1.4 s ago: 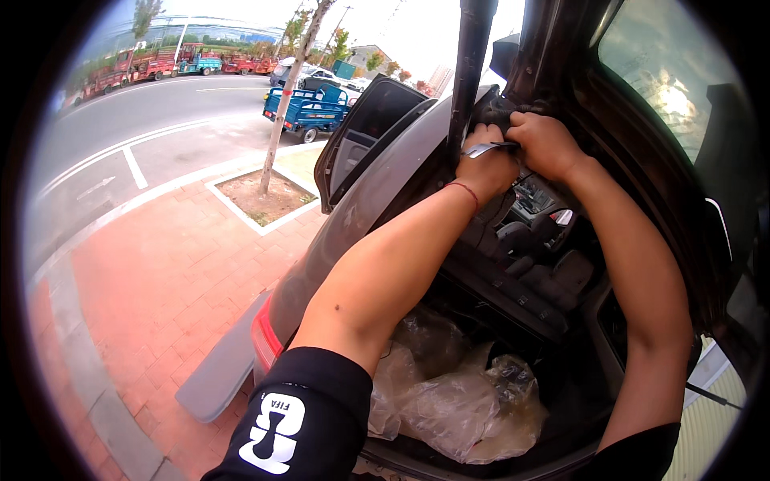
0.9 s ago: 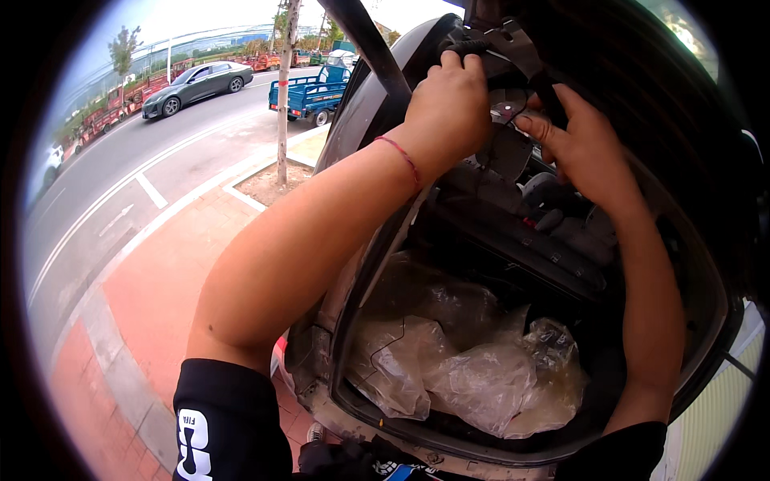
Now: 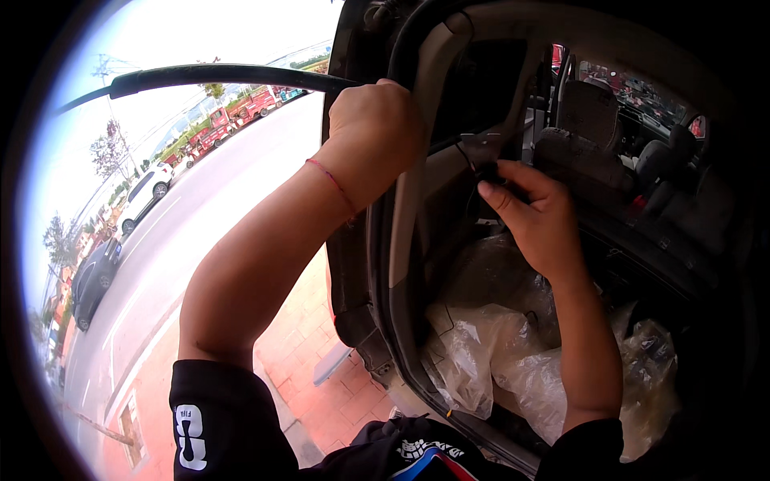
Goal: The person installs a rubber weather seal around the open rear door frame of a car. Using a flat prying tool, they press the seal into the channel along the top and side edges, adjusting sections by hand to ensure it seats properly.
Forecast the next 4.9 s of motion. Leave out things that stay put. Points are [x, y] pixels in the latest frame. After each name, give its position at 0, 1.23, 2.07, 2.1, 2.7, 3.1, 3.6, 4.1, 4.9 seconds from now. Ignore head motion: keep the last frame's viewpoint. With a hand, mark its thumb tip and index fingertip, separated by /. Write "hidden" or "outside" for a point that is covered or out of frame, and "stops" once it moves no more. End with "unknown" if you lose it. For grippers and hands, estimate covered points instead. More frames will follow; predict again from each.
metal pry tool with black grip: [499, 178] [367, 166] [323, 157] [321, 157] [285, 151] [386, 153] [463, 128] [433, 151] [537, 130]
black rubber weather seal: [399, 72] [407, 52] [402, 40] [398, 40] [396, 49] [379, 80] [417, 76] [412, 50] [447, 34]
left hand: [403, 131]/[377, 123] [421, 45]/outside [404, 66]/[403, 23] [401, 65]/[402, 23] [389, 65]/[406, 40] [324, 121]/[336, 113] [395, 103]/[388, 99] [445, 34]/[433, 8] [455, 32]/[433, 22]
right hand: [491, 184]/[482, 180] [343, 229]/[384, 169] [389, 202]/[408, 156] [390, 198]/[403, 156] [315, 115]/[312, 114] [384, 96]/[370, 116] [425, 106]/[419, 120] [410, 119]/[413, 136] [501, 120]/[519, 107]

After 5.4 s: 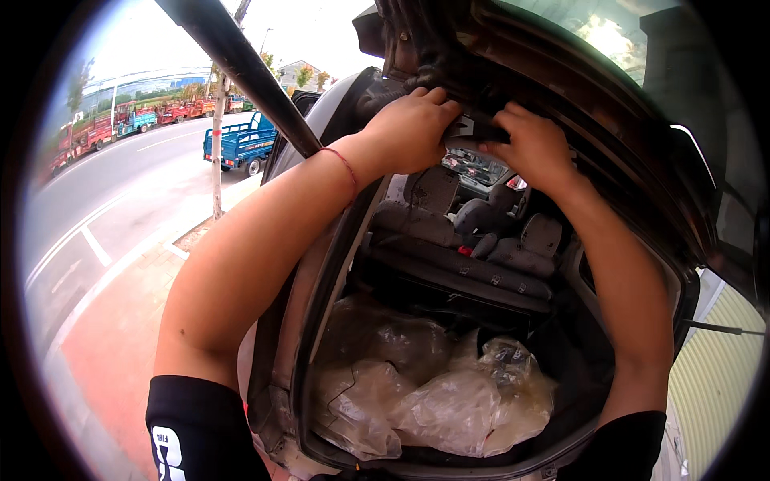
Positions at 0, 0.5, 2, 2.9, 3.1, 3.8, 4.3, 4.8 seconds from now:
metal pry tool with black grip: [491, 132] [506, 127] [543, 175] [488, 203] [481, 197] [483, 176] stops
black rubber weather seal: [403, 150] [420, 150] [385, 154] stops
left hand: [438, 140]/[455, 112] [465, 132]/[484, 87] [458, 139]/[466, 128] [487, 163]/[492, 181] [488, 161]/[481, 179] [482, 161]/[476, 174] stops
right hand: [487, 149]/[498, 128] [489, 137]/[503, 119] [509, 159]/[505, 166] [472, 176]/[484, 173] [469, 180]/[464, 209] [473, 174]/[464, 204] [471, 175]/[461, 196] [469, 173]/[459, 189]

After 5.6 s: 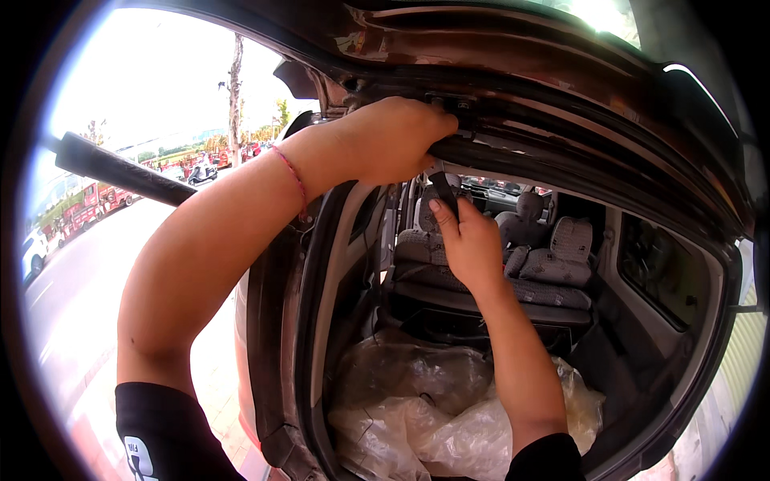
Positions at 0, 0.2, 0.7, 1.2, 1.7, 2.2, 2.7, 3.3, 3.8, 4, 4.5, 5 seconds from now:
metal pry tool with black grip: [446, 195] [447, 192] [447, 194] [459, 470] [440, 462] outside outside outside [464, 473] [462, 474] outside outside
black rubber weather seal: [355, 162] [353, 172] [358, 160] [354, 163] [342, 161] [346, 156] [361, 240] [348, 244] [322, 213] stops
left hand: [425, 160]/[441, 132] [425, 160]/[441, 135] [421, 162]/[435, 137] [422, 159]/[430, 134] [394, 160]/[397, 127] [361, 173]/[364, 135] [345, 259]/[344, 237] [351, 263]/[347, 225] [305, 276]/[279, 202] [209, 282]/[274, 228] [376, 414]/[395, 398] outside
right hand: [433, 204]/[447, 216] [436, 202]/[452, 217] [438, 209]/[456, 224] [451, 471]/[455, 475] [435, 467]/[436, 478] outside outside outside [454, 474]/outside [453, 478]/outside outside outside

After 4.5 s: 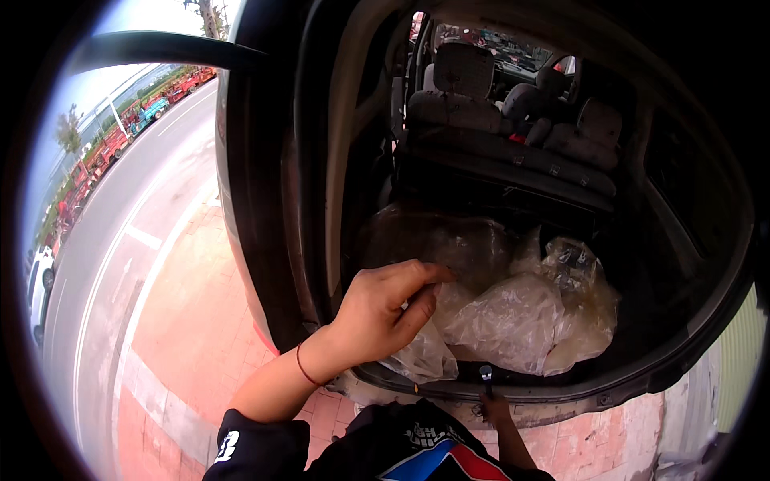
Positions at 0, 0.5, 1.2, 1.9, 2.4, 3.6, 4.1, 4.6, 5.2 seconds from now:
metal pry tool with black grip: [488, 390] [476, 375] hidden hidden hidden hidden hidden hidden hidden
beige plastic pillar trim panel: [340, 120] [346, 88] [355, 46] [339, 115] [345, 97] [340, 144] [348, 139] [366, 145] [350, 180]
left hand: [413, 300]/[436, 277] [408, 404]/[412, 386] [411, 138]/[398, 66] [421, 60]/[372, 17] [422, 34]/[387, 9] [416, 88]/[359, 45] [403, 73]/[378, 51] [430, 101]/[417, 73] [385, 71]/[372, 39]
right hand: [482, 394]/[482, 402] [473, 377]/[478, 368] [459, 155]/[452, 139] [429, 17]/[415, 28] outside [395, 14]/[368, 2] [399, 36]/[363, 13] [453, 48]/[443, 18] [422, 6]/[423, 16]

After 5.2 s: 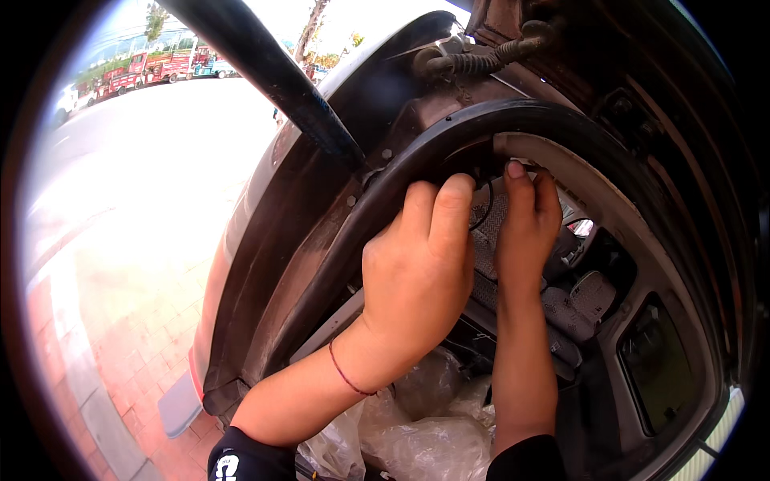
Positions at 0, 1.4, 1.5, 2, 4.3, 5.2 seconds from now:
beige plastic pillar trim panel: [359, 303] [390, 222] [401, 223] [436, 229] [348, 294] [382, 274]
left hand: [449, 221]/[459, 185] [411, 258]/[426, 217] [417, 268]/[433, 223] [409, 260]/[443, 226] [234, 474]/[223, 449] [451, 81]/[464, 59]
right hand: [513, 164]/[505, 170] [511, 179]/[504, 172] [511, 191]/[502, 180] [511, 206]/[507, 191] [531, 207]/[533, 184] [410, 480]/[407, 476]

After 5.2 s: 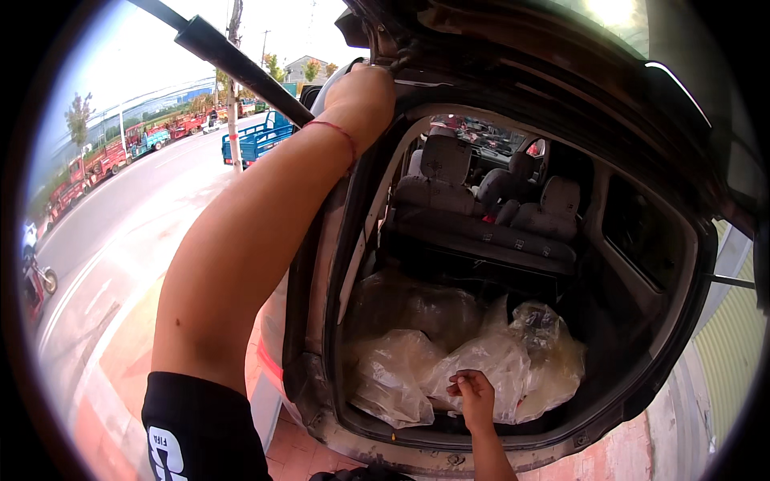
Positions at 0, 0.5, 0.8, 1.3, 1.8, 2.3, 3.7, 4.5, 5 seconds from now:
beige plastic pillar trim panel: [379, 204] [379, 204] [379, 204] [379, 204] [379, 204] [379, 204] [365, 254] [419, 171] [380, 205]
left hand: [371, 94]/[374, 78] [335, 80]/[340, 68] [342, 78]/[355, 62] [357, 96]/[359, 87] [362, 89]/[376, 75] [356, 87]/[357, 77] [432, 181]/[413, 142] [424, 194]/[418, 141] [414, 161]/[391, 164]
right hand: [462, 378]/[459, 375] [458, 414]/[455, 412] [461, 415]/[458, 413] [440, 400]/[436, 399] [432, 411]/[429, 410] [437, 410]/[435, 412] [383, 289]/[384, 278] [420, 131]/[422, 126] [456, 161]/[457, 149]

